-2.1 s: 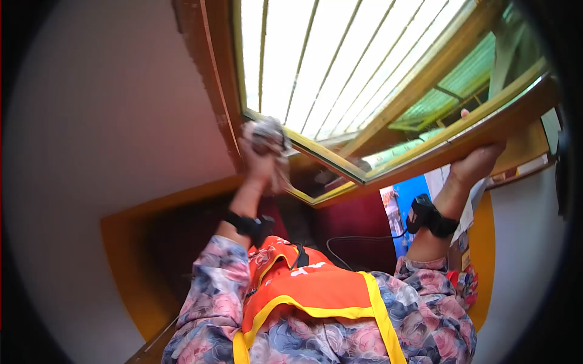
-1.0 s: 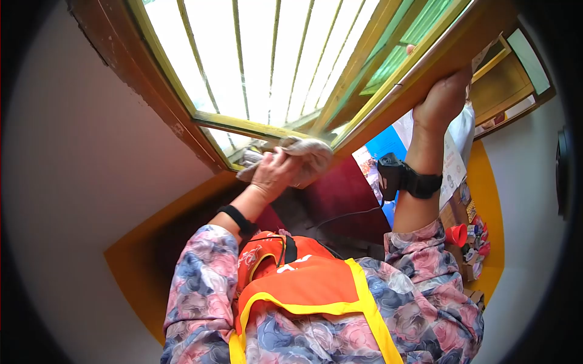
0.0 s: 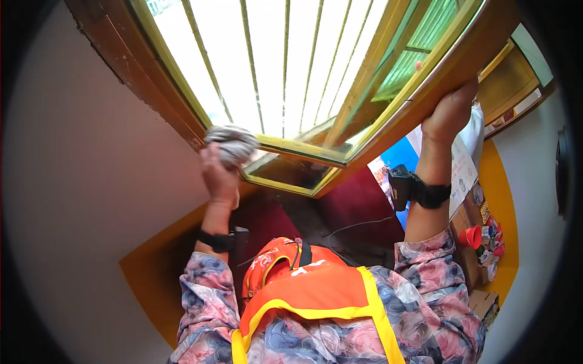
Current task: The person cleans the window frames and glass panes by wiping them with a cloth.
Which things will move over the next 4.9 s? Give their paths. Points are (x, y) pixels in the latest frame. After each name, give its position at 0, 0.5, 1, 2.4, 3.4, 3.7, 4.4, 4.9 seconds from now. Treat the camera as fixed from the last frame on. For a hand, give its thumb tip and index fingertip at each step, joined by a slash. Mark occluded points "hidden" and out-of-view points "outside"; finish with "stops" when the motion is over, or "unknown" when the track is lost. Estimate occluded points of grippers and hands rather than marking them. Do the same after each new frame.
grey-beige cloth: (232, 147) (343, 169) (320, 188) (313, 172) (220, 105) (238, 91) (125, 39) (208, 124)
wooden window sash with glass panes: (305, 82) (305, 85) (304, 90) (310, 74) (317, 25) (314, 20) (320, 16) (308, 19)
left hand: (236, 156)/(222, 142) (349, 181)/(340, 160) (322, 197)/(305, 179) (313, 177)/(302, 160) (218, 111)/(185, 102) (280, 102)/(233, 90) (155, 66)/(108, 48) (213, 119)/(174, 112)
right hand: (471, 69)/(448, 51) (467, 73)/(445, 56) (454, 71)/(446, 60) (459, 80)/(453, 65) (463, 79)/(461, 64) (479, 80)/(462, 64) (469, 85)/(463, 69) (473, 91)/(463, 72)

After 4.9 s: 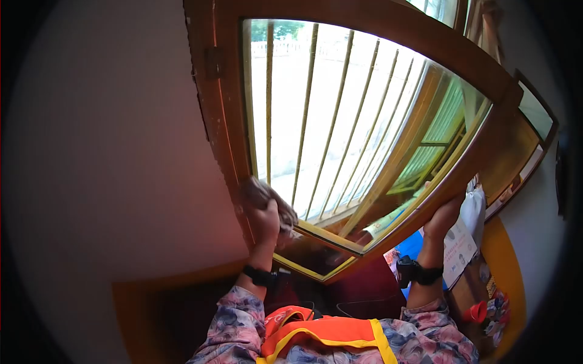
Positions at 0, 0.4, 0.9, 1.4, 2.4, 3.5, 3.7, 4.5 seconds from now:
grey-beige cloth: (269, 201) (382, 93) (267, 84) (304, 49) (265, 55) (360, 240) (342, 253) (286, 251)
wooden window sash with glass panes: (355, 136) (356, 144) (351, 137) (358, 146) (361, 148) (363, 156) (353, 163) (383, 197)
left hand: (274, 198)/(243, 184) (387, 132)/(395, 98) (274, 88)/(250, 60) (297, 69)/(284, 20) (267, 63)/(258, 35) (357, 250)/(376, 242) (337, 261)/(353, 256) (283, 256)/(275, 230)
right hand: (460, 187)/(456, 173) (455, 184)/(448, 171) (453, 183)/(438, 176) (456, 192)/(443, 184) (455, 199)/(443, 191) (454, 183)/(439, 178) (455, 184)/(440, 176) (426, 249)/(442, 222)

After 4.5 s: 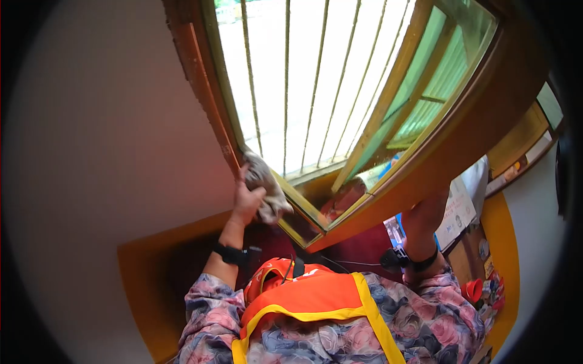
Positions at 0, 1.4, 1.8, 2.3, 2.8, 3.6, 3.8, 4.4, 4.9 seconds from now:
grey-beige cloth: (265, 187) outside (258, 280) (185, 4) (178, 202) (155, 238) (201, 247) (213, 231) (225, 247)
wooden window sash with glass panes: (351, 114) (77, 204) (122, 125) (101, 150) (116, 152) (111, 184) (124, 193) (134, 207) (138, 209)
left hand: (261, 192)/(254, 164) outside unknown
right hand: (405, 179)/(427, 152) (290, 357)/(213, 342) (318, 290)/(215, 222) (165, 31)/outside (188, 215)/(171, 205) (175, 258)/(149, 256) (216, 256)/(196, 259) (224, 249)/(214, 228) (224, 267)/(206, 262)

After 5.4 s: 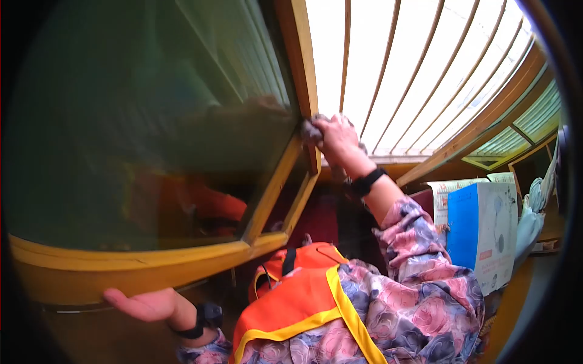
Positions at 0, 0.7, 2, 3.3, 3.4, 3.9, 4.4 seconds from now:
wooden window sash with glass panes: (178, 150) (136, 133) (156, 92) (161, 77) (162, 85) (156, 88) (149, 89)
left hand: (103, 292)/(87, 262) (121, 276)/(95, 278) (95, 248)/(79, 229) (87, 240)/(73, 220) (91, 236)/(77, 222) (96, 230)/(81, 219) (97, 233)/(82, 219)

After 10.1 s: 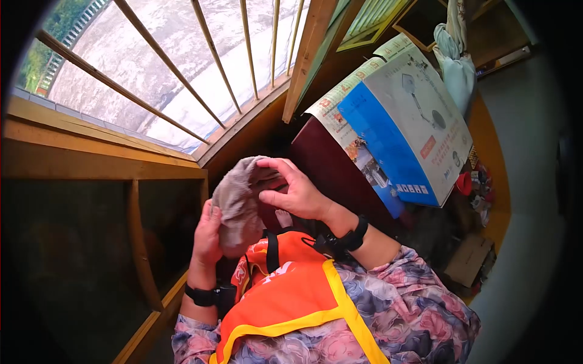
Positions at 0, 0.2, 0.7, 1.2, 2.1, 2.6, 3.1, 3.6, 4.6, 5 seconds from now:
grey-beige cloth: (240, 202) (261, 206) (249, 160) (204, 154) (210, 53) (219, 33) hidden outside outside hidden
wooden window sash with glass panes: (323, 36) (323, 36) (323, 36) (323, 36) outside outside outside hidden hidden hidden
left hand: (218, 205)/(228, 196) (244, 204)/(249, 197) (238, 172)/(244, 157) (184, 155)/(201, 130) (207, 50)/(229, 40) (221, 32)/(240, 24) unknown
right hand: (267, 193)/(263, 167) (272, 194)/(265, 184) (260, 132)/(247, 134) (265, 120)/(259, 112) unknown

